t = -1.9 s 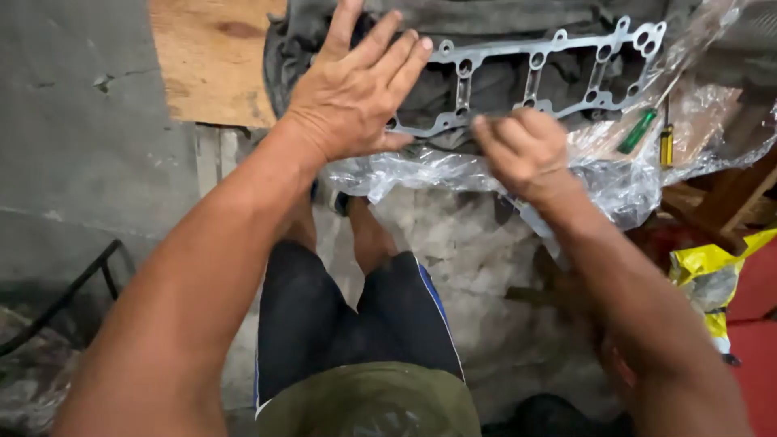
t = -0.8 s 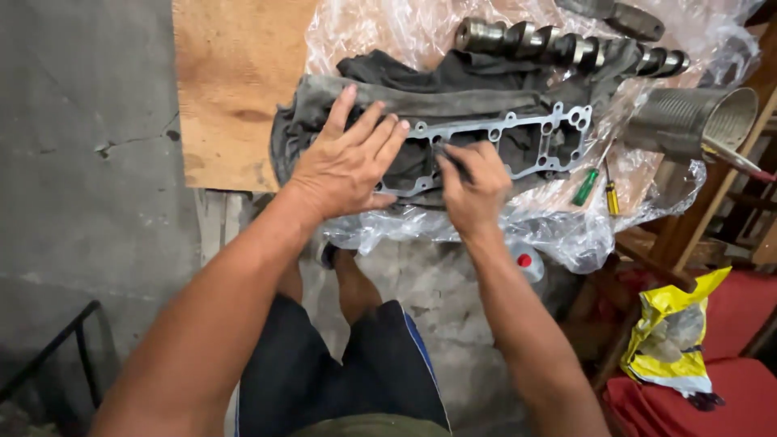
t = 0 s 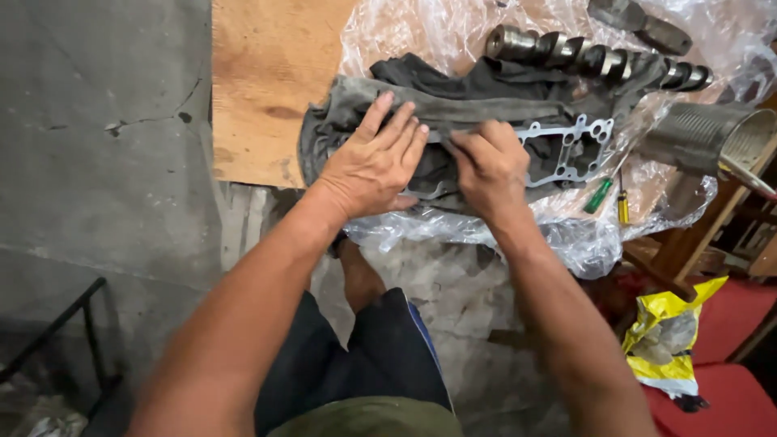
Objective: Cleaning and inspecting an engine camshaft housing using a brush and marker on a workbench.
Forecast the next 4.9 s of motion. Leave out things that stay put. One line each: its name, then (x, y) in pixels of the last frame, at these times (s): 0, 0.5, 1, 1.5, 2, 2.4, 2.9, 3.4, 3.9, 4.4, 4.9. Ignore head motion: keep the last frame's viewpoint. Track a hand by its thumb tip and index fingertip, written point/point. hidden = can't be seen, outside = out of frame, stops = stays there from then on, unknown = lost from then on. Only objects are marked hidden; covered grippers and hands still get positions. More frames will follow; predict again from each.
small grey abrasive pad: (446, 142) (436, 133) (448, 131) (466, 163) (446, 134) (442, 134) (435, 129) (438, 131) (447, 135) (475, 140) (432, 131)
right hand: (452, 140)/(454, 138) (437, 128)/(442, 128) (445, 130)/(451, 130) (469, 164)/(469, 163) (455, 136)/(450, 131) (447, 136)/(447, 134) (437, 126)/(439, 125) (442, 128)/(442, 130) (453, 134)/(454, 136) (476, 143)/(477, 140) (435, 128)/(435, 128)

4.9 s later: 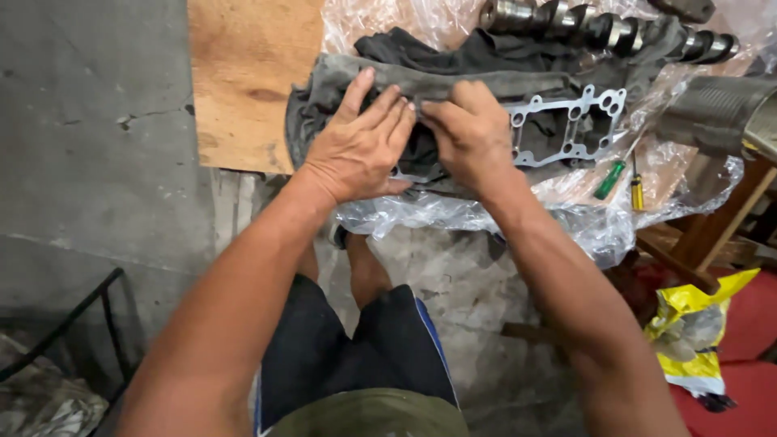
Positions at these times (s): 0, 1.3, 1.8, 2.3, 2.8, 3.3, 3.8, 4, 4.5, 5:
small grey abrasive pad: (422, 112) (411, 119) (408, 127) (382, 128) (396, 154) (350, 143) (324, 151) (326, 136) (328, 141) (349, 149)
left hand: (410, 183)/(412, 101) (354, 198)/(332, 110) (354, 198)/(332, 110) (353, 198)/(334, 110) (360, 199)/(332, 107) (349, 197)/(330, 109) (337, 180)/(331, 110) (344, 187)/(333, 113) (329, 182)/(333, 118) (341, 187)/(335, 114)
right hand: (425, 109)/(425, 109) (410, 117)/(423, 116) (403, 140)/(407, 130) (388, 126)/(388, 123) (390, 146)/(391, 140) (351, 140)/(349, 137) (329, 148)/(327, 144) (326, 132)/(324, 130) (321, 136)/(325, 132) (346, 150)/(350, 144)

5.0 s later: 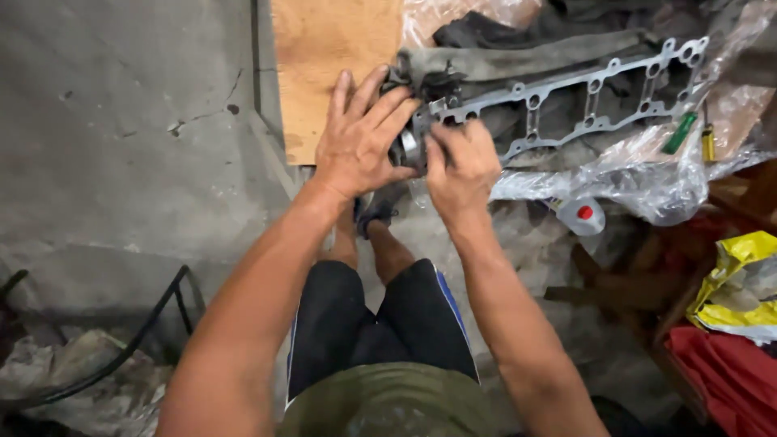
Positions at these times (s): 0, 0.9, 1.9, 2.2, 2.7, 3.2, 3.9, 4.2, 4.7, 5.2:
small grey abrasive pad: (435, 134) (443, 127) (427, 172) (421, 171) (430, 157) (447, 174) (467, 180) (489, 171) (491, 166) (479, 169)
right hand: (432, 134)/(435, 128) (442, 127)/(444, 124) (430, 171)/(427, 167) (430, 171)/(424, 169) (433, 155)/(431, 151) (460, 175)/(445, 165) (462, 170)/(462, 171) (486, 165)/(481, 166) (498, 165)/(487, 165) (495, 166)/(473, 161)

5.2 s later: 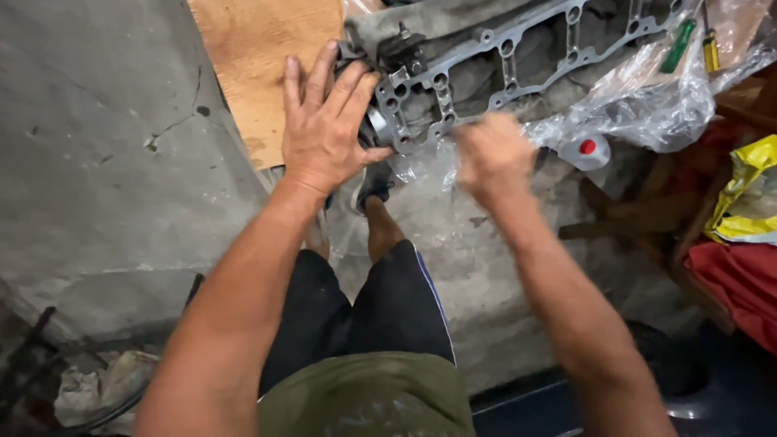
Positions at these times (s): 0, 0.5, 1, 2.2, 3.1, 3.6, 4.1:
small grey abrasive pad: (459, 134) (440, 137) (537, 131) (456, 127) (455, 125) (496, 125) (454, 134)
right hand: (475, 128)/(451, 126) (447, 135)/(445, 139) (550, 114)/(562, 104) (467, 126)/(456, 126) (462, 122)/(453, 123) (499, 129)/(492, 127) (461, 134)/(448, 133)

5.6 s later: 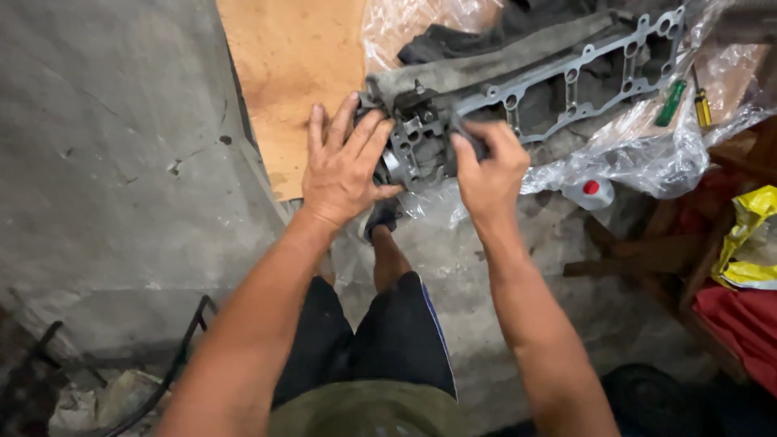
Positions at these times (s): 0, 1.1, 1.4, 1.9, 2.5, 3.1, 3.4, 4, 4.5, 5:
small grey abrasive pad: (466, 134) (504, 100) (477, 89) (448, 107) (577, 12) stops
left hand: (398, 190)/(391, 122) (395, 191)/(394, 122) (410, 187)/(389, 121) (414, 190)/(389, 120) (391, 202)/(375, 126) (408, 201)/(377, 120) (467, 193)/(460, 181) (520, 154)/(495, 109) (515, 153)/(501, 105) (529, 171)/(495, 133)
right hand: (455, 134)/(461, 128) (507, 106)/(515, 103) (488, 98)/(495, 89) (464, 114)/(465, 106) (573, 73)/(579, 67) (697, 80)/(705, 74) (637, 91)/(638, 91) (495, 86)/(497, 75) (493, 88)/(494, 79) (491, 83)/(501, 83)

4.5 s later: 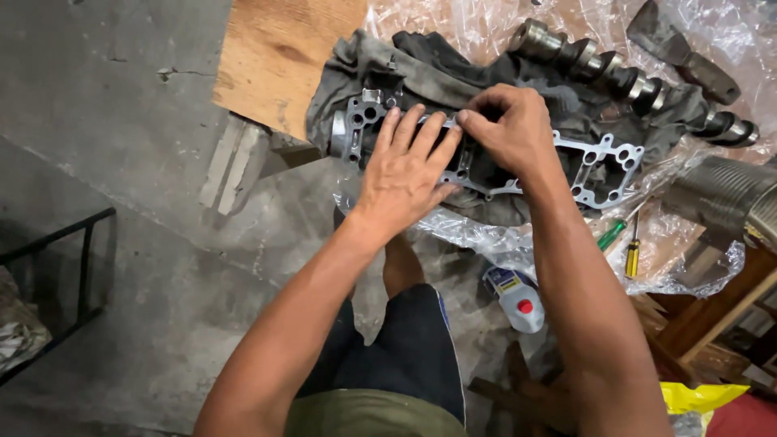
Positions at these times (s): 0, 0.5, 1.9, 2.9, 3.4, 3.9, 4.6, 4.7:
left hand: (454, 188)/(459, 129) (453, 198)/(441, 147) (503, 193)/(512, 129) (498, 194)/(500, 126) (477, 200)/(504, 137) (408, 203)/(410, 166) (436, 241)/(420, 194) (425, 239)/(408, 191)
right hand: (461, 116)/(466, 111) (461, 109)/(470, 117) (583, 218)/(643, 174) (606, 201)/(614, 210) (544, 188)/(556, 214) (555, 108)/(592, 71) (404, 262)/(415, 218) (405, 265)/(413, 214)

